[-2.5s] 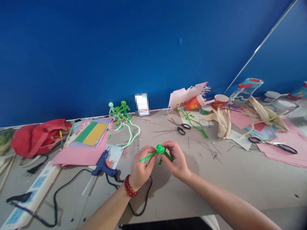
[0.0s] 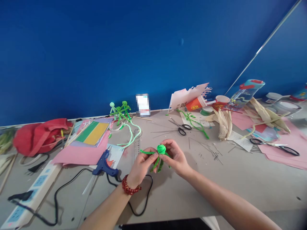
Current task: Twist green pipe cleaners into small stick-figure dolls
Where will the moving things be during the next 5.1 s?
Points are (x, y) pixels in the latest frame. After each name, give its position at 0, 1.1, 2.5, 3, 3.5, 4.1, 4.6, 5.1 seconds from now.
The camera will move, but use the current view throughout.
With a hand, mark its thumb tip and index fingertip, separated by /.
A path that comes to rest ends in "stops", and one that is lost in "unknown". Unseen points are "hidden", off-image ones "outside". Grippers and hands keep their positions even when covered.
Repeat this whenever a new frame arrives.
left hand: (159, 153)/(157, 160) (156, 157)/(160, 154) (155, 154)/(159, 148) (152, 152)/(157, 151) (156, 154)/(159, 153) (158, 154)/(159, 157) (157, 155)/(157, 159) (156, 153)/(157, 156)

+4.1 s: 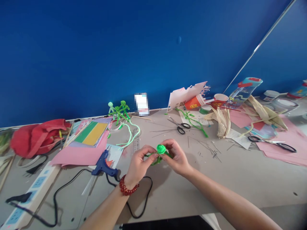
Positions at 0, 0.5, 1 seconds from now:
right hand: (162, 153)/(161, 147) (162, 155)/(161, 146) (161, 151)/(160, 140)

